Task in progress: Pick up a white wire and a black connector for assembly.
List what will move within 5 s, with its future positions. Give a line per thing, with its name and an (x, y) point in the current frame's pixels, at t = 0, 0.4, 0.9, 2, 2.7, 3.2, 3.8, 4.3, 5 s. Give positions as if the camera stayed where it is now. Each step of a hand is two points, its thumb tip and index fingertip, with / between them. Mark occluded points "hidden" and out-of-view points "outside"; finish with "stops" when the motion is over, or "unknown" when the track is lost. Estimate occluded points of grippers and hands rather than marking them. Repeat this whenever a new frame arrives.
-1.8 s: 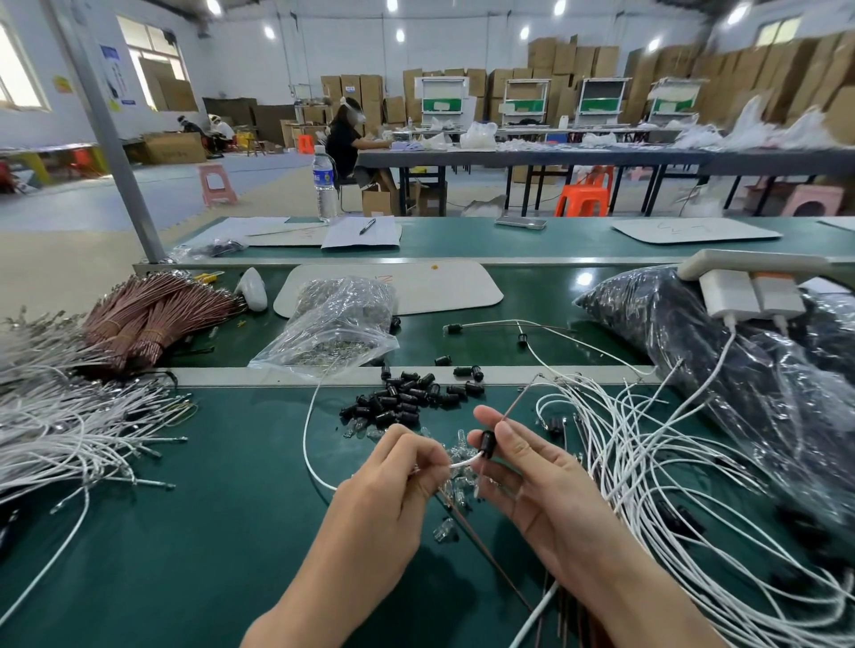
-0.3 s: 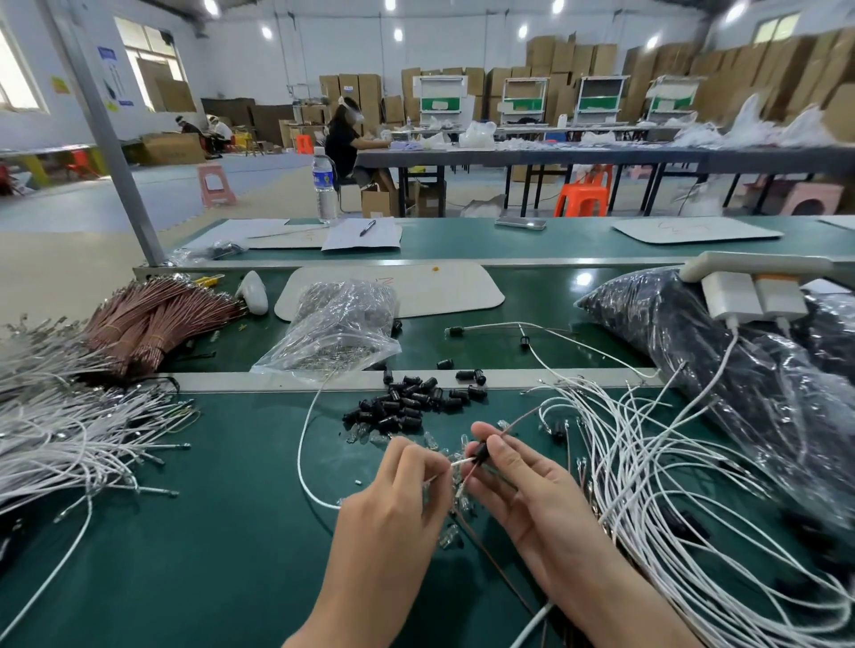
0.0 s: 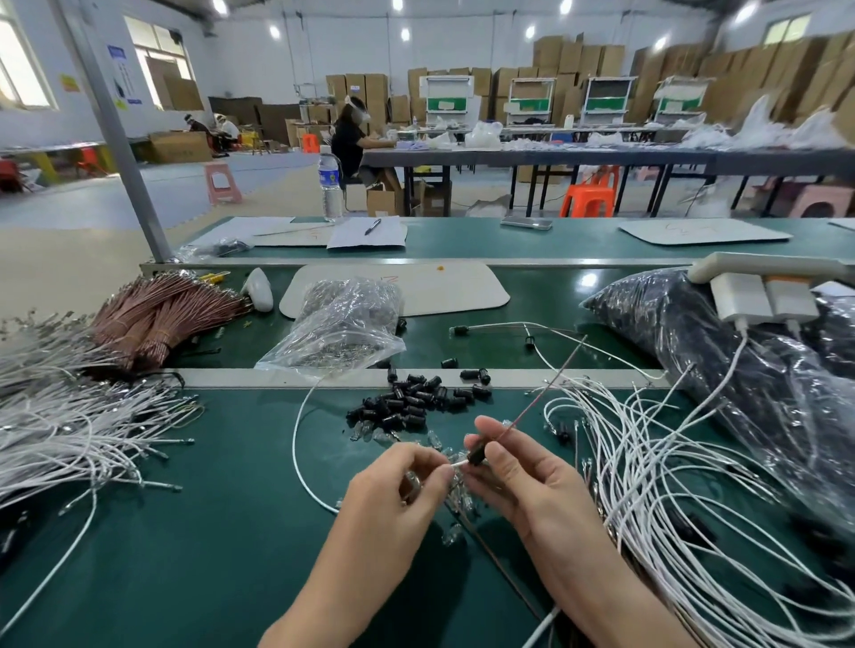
white wire: (303, 486) (293, 489) (281, 510) (280, 494) (283, 498) (289, 502) (286, 496) stops
black connector: (478, 454) (475, 452) (478, 450) (472, 452) (469, 454) (476, 451) (476, 455) (472, 454) (510, 461)
thin brown wire: (529, 405) (528, 410) (522, 428) (523, 441) (526, 442) (509, 430) (504, 418) (505, 426) (530, 433)
left hand: (451, 468)/(451, 477) (448, 470)/(449, 482) (451, 459)/(452, 474) (451, 465)/(449, 478) (450, 470)/(449, 476) (467, 477)/(463, 487) (464, 490)/(449, 495) (463, 480)/(453, 489) (452, 468)/(446, 480)
right hand: (489, 449)/(474, 422) (485, 454)/(472, 424) (485, 458)/(470, 425) (482, 463)/(466, 436) (478, 459)/(463, 435) (484, 452)/(467, 431) (483, 457)/(463, 438) (479, 457)/(456, 438) (503, 450)/(487, 430)

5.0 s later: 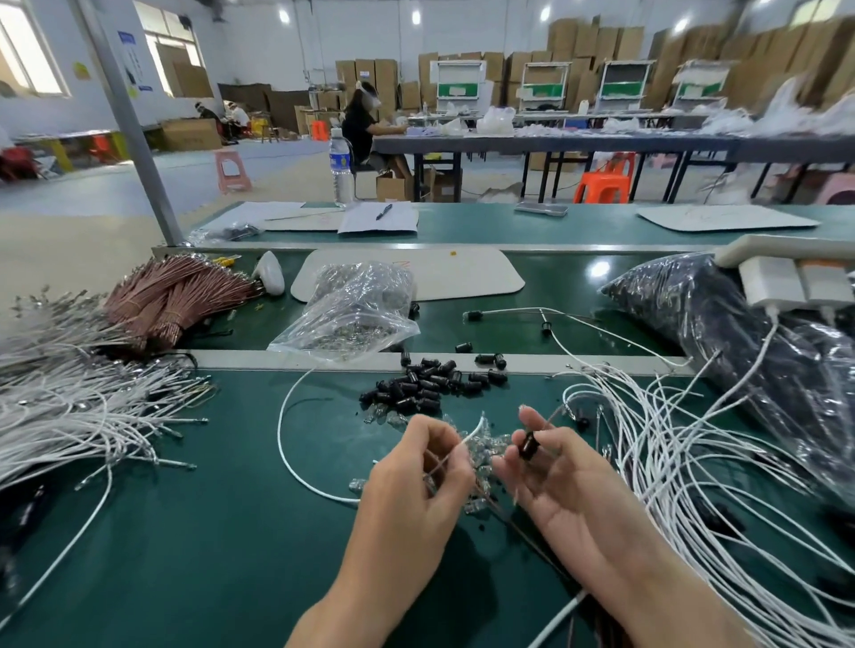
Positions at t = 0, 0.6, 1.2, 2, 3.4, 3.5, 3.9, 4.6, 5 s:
white wire: (297, 477) (305, 480) (314, 488) (347, 488) (334, 473) (334, 472) (328, 473) (319, 465) (315, 465)
black connector: (529, 446) (530, 470) hidden hidden (525, 430) (523, 431) (510, 438) (503, 437) (494, 441)
thin brown wire: (550, 418) (521, 385) (518, 390) (521, 377) (546, 392) (545, 391) (533, 391) (539, 411) (537, 415)
left hand: (471, 452)/(464, 463) (491, 466)/(478, 471) (483, 460)/(483, 471) (478, 455)/(475, 492) (496, 492)/(489, 501) (495, 491)/(489, 501) (483, 479)/(472, 488) (467, 465)/(459, 478) (467, 466)/(456, 476)
right hand: (522, 436)/(506, 415) (497, 426)/(494, 440) (506, 427)/(529, 463) (505, 417)/(517, 455) (530, 420)/(508, 405) (530, 420)/(508, 406) (513, 425)/(500, 410) (510, 433)/(496, 420) (501, 439)/(483, 427)

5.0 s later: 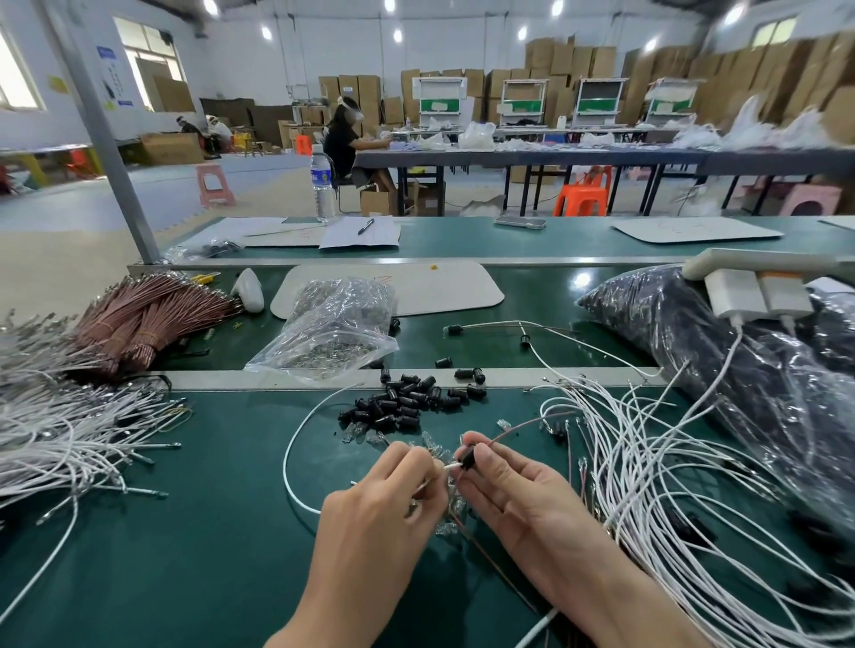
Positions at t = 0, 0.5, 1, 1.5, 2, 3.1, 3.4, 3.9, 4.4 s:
white wire: (289, 489) (293, 494) (290, 500) (290, 497) (278, 503) (278, 495) (302, 499) (538, 408) (595, 398)
black connector: (469, 458) (468, 462) (464, 460) (461, 458) (469, 454) (453, 457) (461, 463) (401, 429) (371, 421)
thin brown wire: (510, 430) (522, 424) (519, 430) (520, 436) (511, 430) (516, 431) (532, 446) (483, 435) (440, 430)
left hand: (443, 483)/(432, 495) (456, 486)/(450, 486) (453, 477)/(445, 489) (451, 470)/(450, 484) (451, 471)/(451, 482) (455, 472)/(452, 445) (454, 469)/(462, 452) (379, 434)/(389, 411) (353, 427)/(361, 405)
right hand: (476, 455)/(458, 444) (477, 471)/(456, 445) (472, 473)/(453, 448) (465, 470)/(445, 453) (472, 463)/(454, 443) (462, 468)/(452, 444) (466, 461)/(464, 456) (610, 393)/(598, 401) (750, 393)/(733, 394)

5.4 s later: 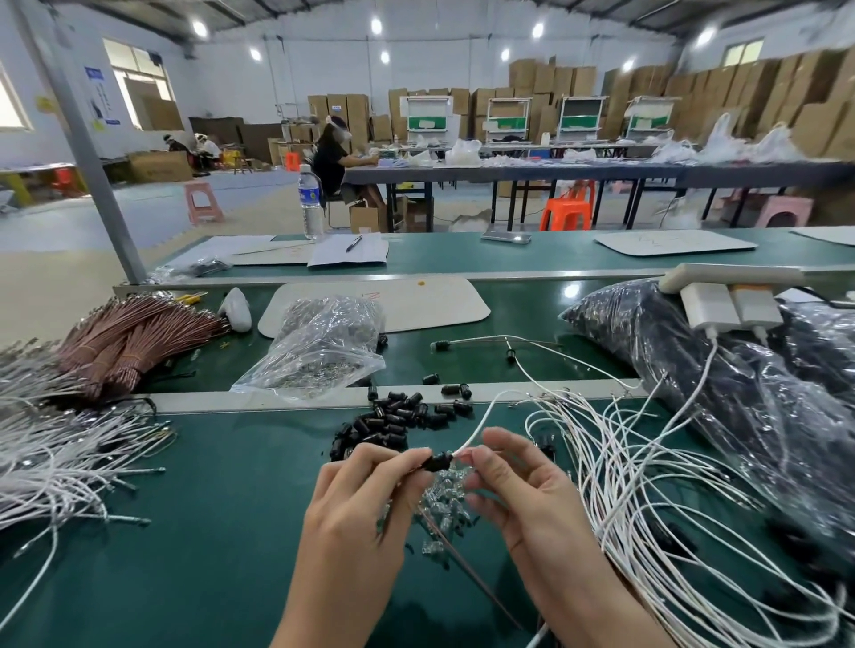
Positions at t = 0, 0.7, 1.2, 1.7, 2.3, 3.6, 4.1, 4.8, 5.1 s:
white wire: (561, 408) (552, 433) (556, 410) (541, 406) (540, 403) (535, 410) (546, 404) stops
black connector: (437, 462) (445, 472) (472, 454) (494, 444) (475, 450) (477, 453) (479, 451) (495, 437) (496, 434)
thin brown wire: (488, 452) (499, 443) (509, 428) (517, 422) (503, 427) (522, 437) (527, 428) (531, 419) (532, 420)
left hand: (424, 477)/(429, 447) (434, 486)/(434, 462) (430, 490)/(432, 479) (427, 488)/(428, 487) (423, 484)/(427, 480) (436, 486)/(439, 497) (440, 491)/(441, 508) (406, 478)/(413, 491) (351, 539)/(347, 522)
right hand: (473, 461)/(469, 443) (462, 473)/(455, 453) (467, 472)/(459, 436) (473, 469)/(471, 427) (469, 458)/(455, 433) (452, 471)/(460, 440) (449, 470)/(462, 447) (459, 466)/(450, 471) (471, 460)/(457, 459)

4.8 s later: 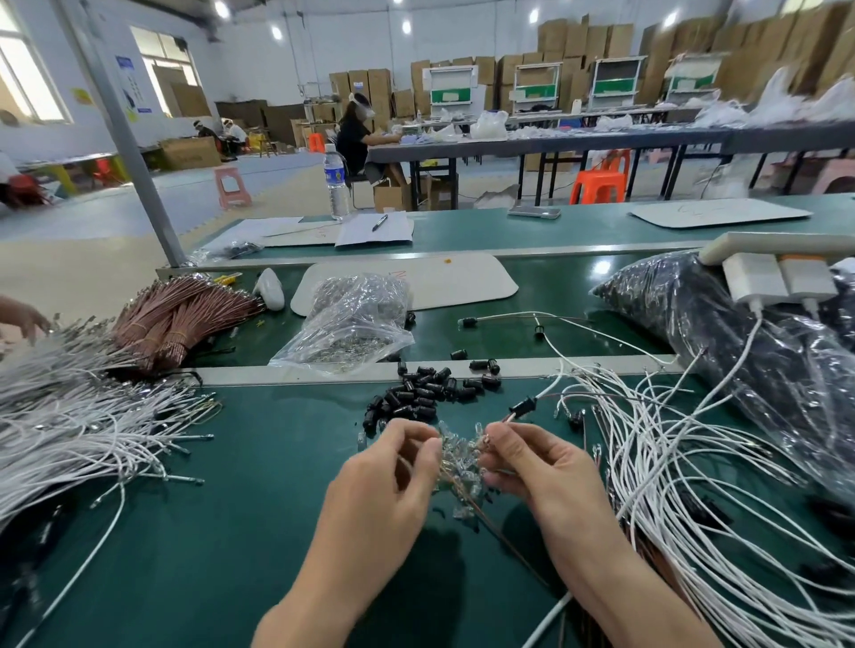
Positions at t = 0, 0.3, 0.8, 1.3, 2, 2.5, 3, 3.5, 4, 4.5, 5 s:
white wire: (572, 374) (572, 374) (573, 379) (564, 381) (562, 391) (561, 393) (556, 392) (556, 389) (557, 393) stops
black connector: (524, 408) (525, 404) (534, 403) (527, 406) (521, 413) (517, 417) (512, 412) (516, 409) (514, 409) (513, 429) (506, 414)
thin brown wire: (561, 390) (562, 391) (568, 395) (561, 399) (557, 410) (554, 412) (548, 405) (549, 401) (547, 395) (552, 427) (544, 408)
small clear plastic insert: hidden hidden hidden (484, 440) (478, 435) (477, 436) (474, 439) (477, 441) (480, 445) (470, 448) (464, 442)
left hand: (438, 445)/(444, 457) (386, 500)/(381, 486) (419, 474)/(422, 467) (483, 451)/(485, 432) (475, 450)/(476, 442) (477, 450)/(476, 444) (475, 453)/(477, 433) (481, 459)/(483, 440) (480, 466)/(484, 441) (470, 458)/(472, 444) (468, 452)/(462, 443)
right hand: (489, 435)/(479, 440) (500, 429)/(486, 428) (506, 426)/(494, 433) (500, 430)/(487, 427) (491, 430)/(482, 436) (489, 434)/(480, 436) (486, 433)/(475, 438) (487, 434)/(479, 444) (485, 436)/(474, 444) (478, 441)/(455, 446) (497, 421)/(468, 432)

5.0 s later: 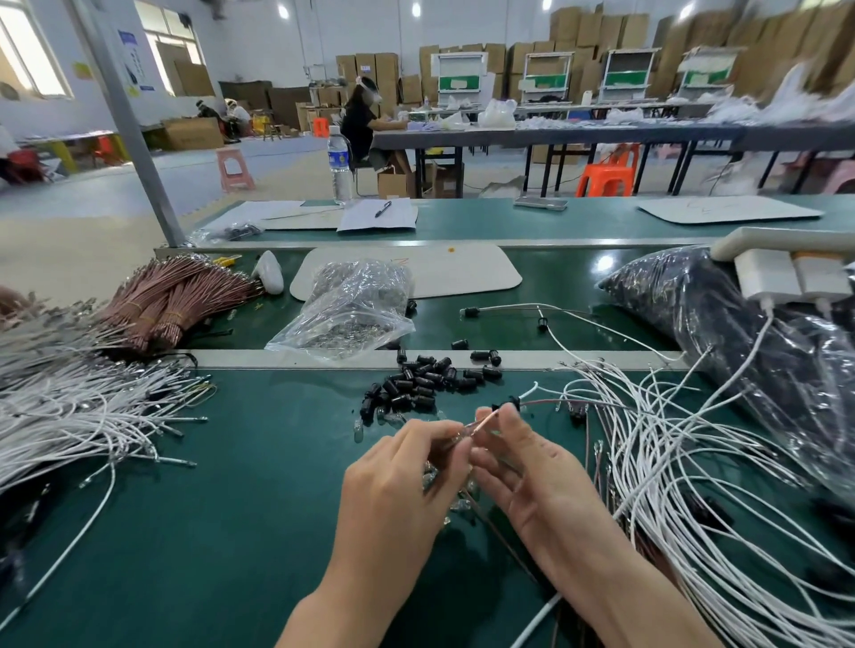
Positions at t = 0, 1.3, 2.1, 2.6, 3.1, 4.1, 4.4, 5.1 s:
white wire: (564, 393) (577, 393) (569, 416) (575, 416) (576, 400) (592, 415) (601, 410) (596, 430)
black connector: (508, 406) (453, 444) (432, 449) (456, 447) (476, 435) (442, 450) (443, 450) hidden
thin brown wire: (548, 401) (540, 425) (530, 430) (539, 424) (545, 414) (554, 430) (560, 428) (547, 434)
left hand: (467, 444)/(461, 434) (474, 452)/(467, 437) (459, 452)/(433, 471) (443, 448)/(455, 465) (457, 442)/(463, 448) (471, 436)/(472, 446) (469, 436)/(464, 450) (437, 435)/(448, 459)
right hand: (499, 413)/(468, 423) (481, 438)/(468, 422) (474, 448)/(457, 439) (470, 444)/(457, 426) (490, 431)/(471, 423) (473, 435)/(462, 436) (487, 430)/(476, 438) (469, 431)/(456, 434)

